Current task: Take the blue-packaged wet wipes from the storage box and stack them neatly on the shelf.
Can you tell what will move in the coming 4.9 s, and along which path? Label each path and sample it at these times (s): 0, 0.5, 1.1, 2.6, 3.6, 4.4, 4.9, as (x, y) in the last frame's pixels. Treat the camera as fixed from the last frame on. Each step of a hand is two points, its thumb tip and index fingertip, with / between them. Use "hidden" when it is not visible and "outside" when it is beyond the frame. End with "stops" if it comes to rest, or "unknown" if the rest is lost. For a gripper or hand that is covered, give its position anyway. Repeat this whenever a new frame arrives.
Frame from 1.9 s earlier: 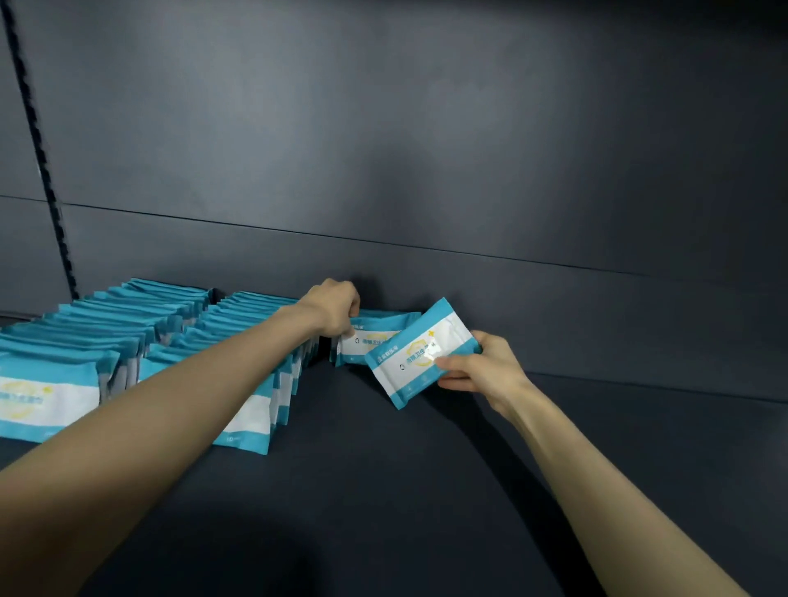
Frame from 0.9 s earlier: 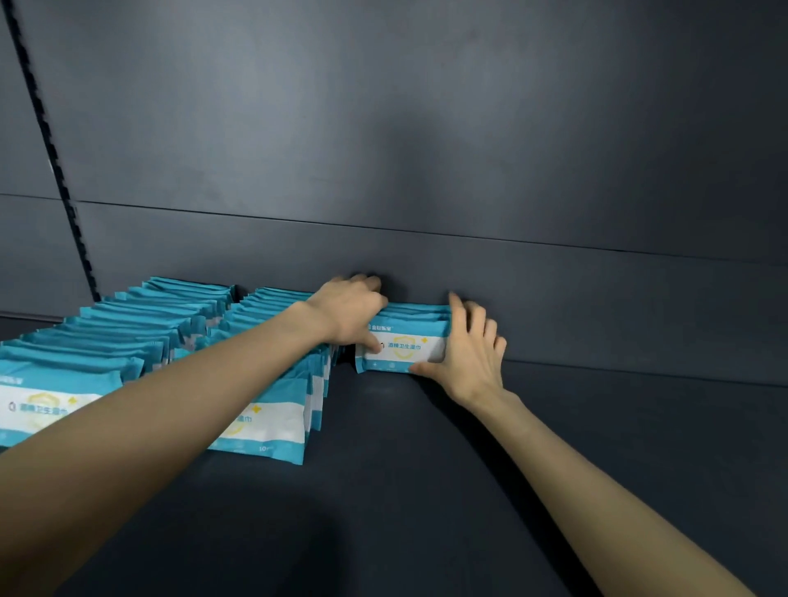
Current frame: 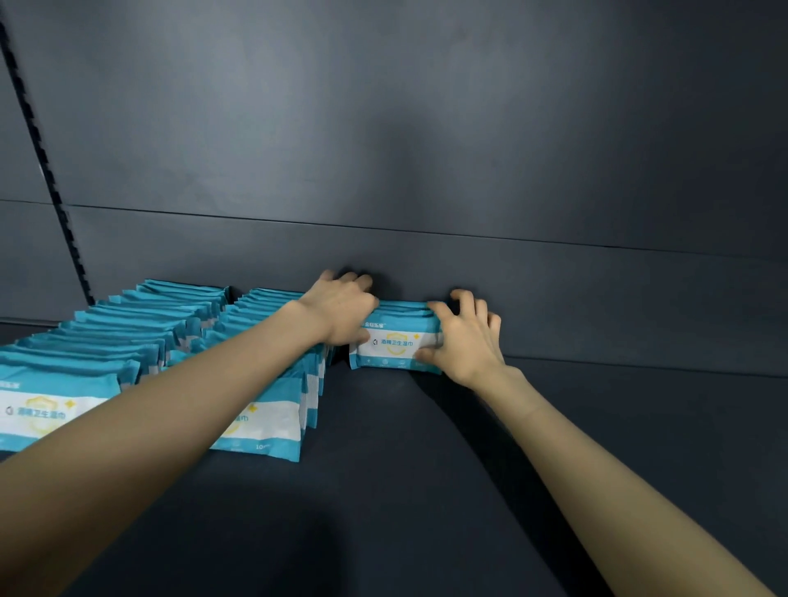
left hand: (370, 330)/(371, 304) (371, 305)/(367, 241) unknown
right hand: (415, 345)/(430, 297) (453, 306)/(468, 257) outside outside outside unknown

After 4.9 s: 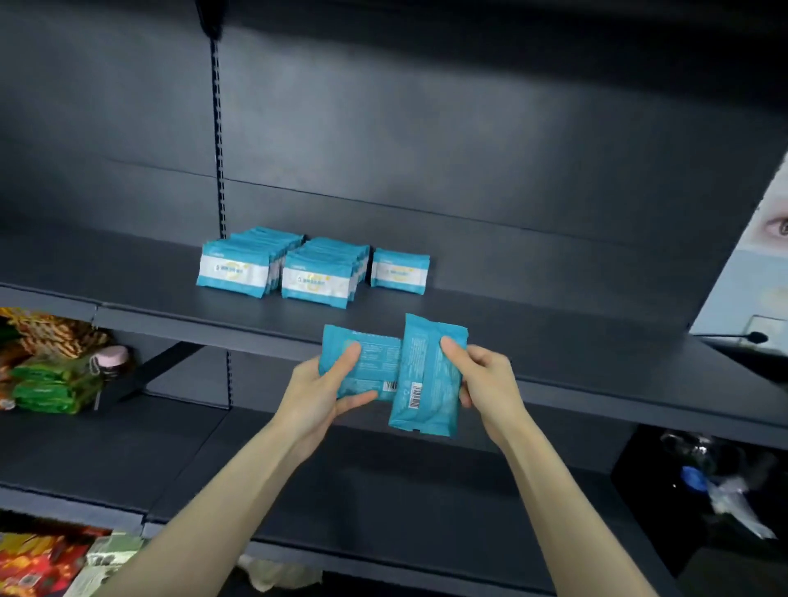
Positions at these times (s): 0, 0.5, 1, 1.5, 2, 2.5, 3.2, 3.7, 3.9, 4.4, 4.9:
blue wet wipes pack: (363, 362) (405, 251) (412, 233) (422, 238) (402, 243) (395, 243) (394, 243) (390, 231) stops
blue wet wipes pack: (428, 374) (437, 297) (405, 316) (405, 316) (405, 316) (405, 316) (405, 316) (404, 316) (406, 272) (408, 262) (404, 251)
left hand: (358, 346)/(370, 349) (383, 261)/(384, 260) (393, 253)/(395, 251) (403, 262)/(402, 261) (386, 261)/(383, 252) (381, 264)/(388, 246) (387, 270)/(393, 250) (391, 261)/(390, 251) (405, 270)/(398, 260) (399, 268)/(401, 244) (399, 243)/(391, 217)
right hand: (443, 340)/(440, 368) (451, 272)/(446, 285) (430, 284)/(428, 304) (425, 273)/(424, 263) (415, 277)/(422, 267) (414, 277)/(423, 252) (408, 277)/(419, 252) (398, 304)/(404, 302) (414, 262)/(415, 260) (423, 263)/(428, 245) (414, 268)/(414, 260)

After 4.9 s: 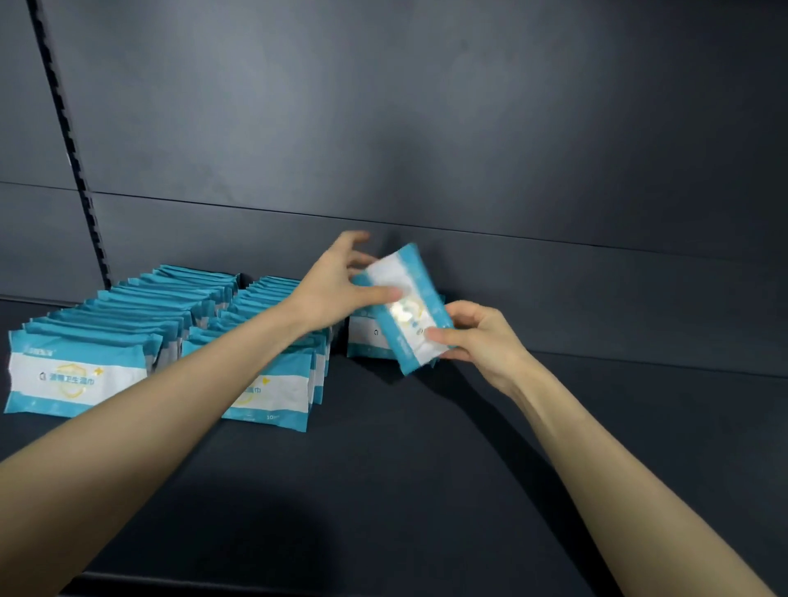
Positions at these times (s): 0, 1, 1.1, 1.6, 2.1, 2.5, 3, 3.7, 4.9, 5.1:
blue wet wipes pack: (408, 308) (392, 337) stops
left hand: (397, 295)/(380, 245) (375, 326)/(383, 278) (377, 335)/(382, 283) (375, 332)/(376, 297) (349, 301)/(342, 235) outside outside outside outside outside
right hand: (426, 335)/(425, 320) (406, 354)/(436, 277) (403, 355)/(416, 284) (404, 354)/(411, 292) (419, 318)/(429, 262) outside outside outside outside outside

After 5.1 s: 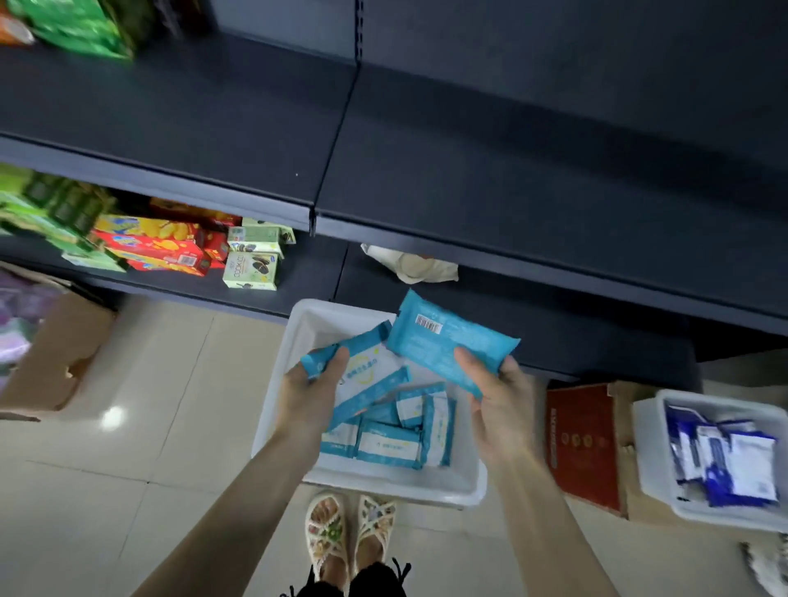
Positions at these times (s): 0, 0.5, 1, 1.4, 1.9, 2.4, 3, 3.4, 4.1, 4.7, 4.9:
blue wet wipes pack: (357, 373) (731, 203) hidden hidden hidden outside hidden hidden hidden hidden hidden
blue wet wipes pack: (451, 342) outside hidden hidden hidden outside outside outside outside outside outside
left hand: (347, 347)/(348, 356) outside/(687, 147) unknown
right hand: (452, 353)/(458, 341) outside unknown

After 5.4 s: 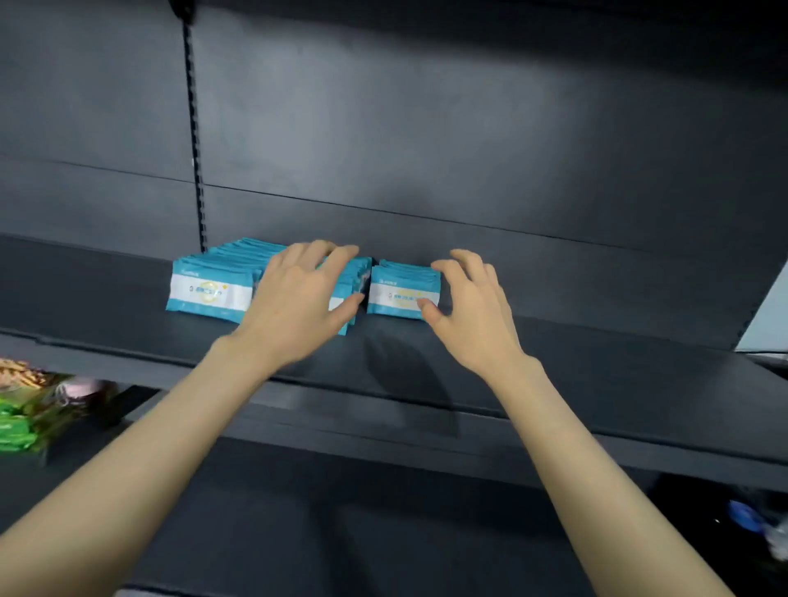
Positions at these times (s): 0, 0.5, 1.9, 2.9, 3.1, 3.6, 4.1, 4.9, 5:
blue wet wipes pack: hidden outside outside outside outside (20, 577) (294, 477) (388, 302) (393, 289)
blue wet wipes pack: hidden outside outside outside outside outside (419, 514) (453, 330) (452, 309)
left hand: (359, 294)/(348, 256) (142, 542)/(142, 484) outside outside outside (50, 580)/(85, 571) (299, 473)/(292, 432) (379, 299)/(377, 286) (386, 284)/(384, 271)
right hand: (424, 297)/(435, 262) (239, 514)/(258, 465) outside outside outside outside/(223, 572) (430, 485)/(441, 473) (452, 337)/(459, 317) (451, 316)/(461, 300)

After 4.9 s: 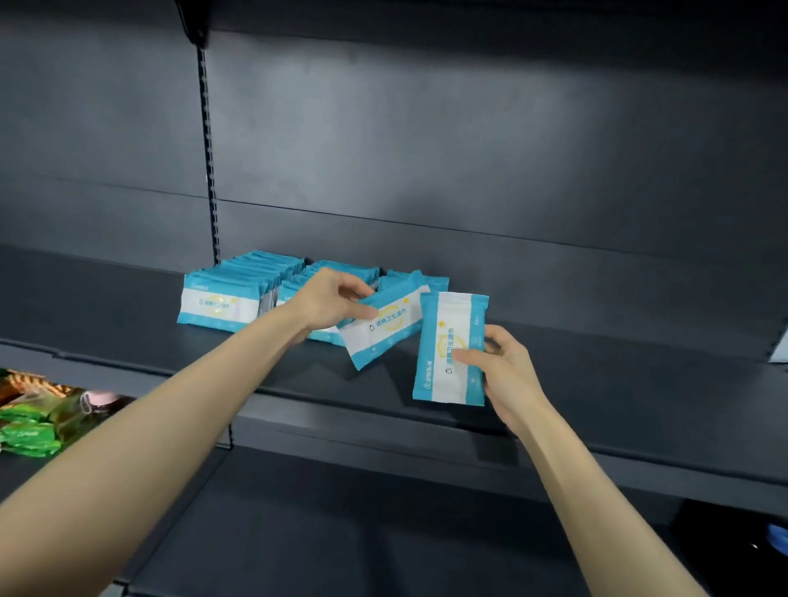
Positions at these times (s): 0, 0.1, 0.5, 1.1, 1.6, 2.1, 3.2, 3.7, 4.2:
blue wet wipes pack: (385, 319) (393, 305) (406, 306) (407, 310) (405, 316) hidden hidden hidden hidden
blue wet wipes pack: (451, 348) (452, 329) (462, 312) (456, 304) (419, 287) (407, 313) stops
left hand: (377, 315)/(376, 302) (387, 299)/(385, 285) (404, 296)/(407, 284) (400, 294)/(403, 278) (396, 293)/(395, 285) (384, 297)/(394, 275) (400, 295)/(404, 263) (363, 298)/(355, 253) (191, 555)/(189, 482)
right hand: (453, 353)/(461, 332) (453, 331)/(463, 314) (464, 310)/(472, 298) (457, 305)/(467, 293) (439, 284)/(447, 280) (428, 318)/(450, 295) (424, 311)/(433, 269) (416, 308)/(425, 267) (282, 530)/(298, 467)

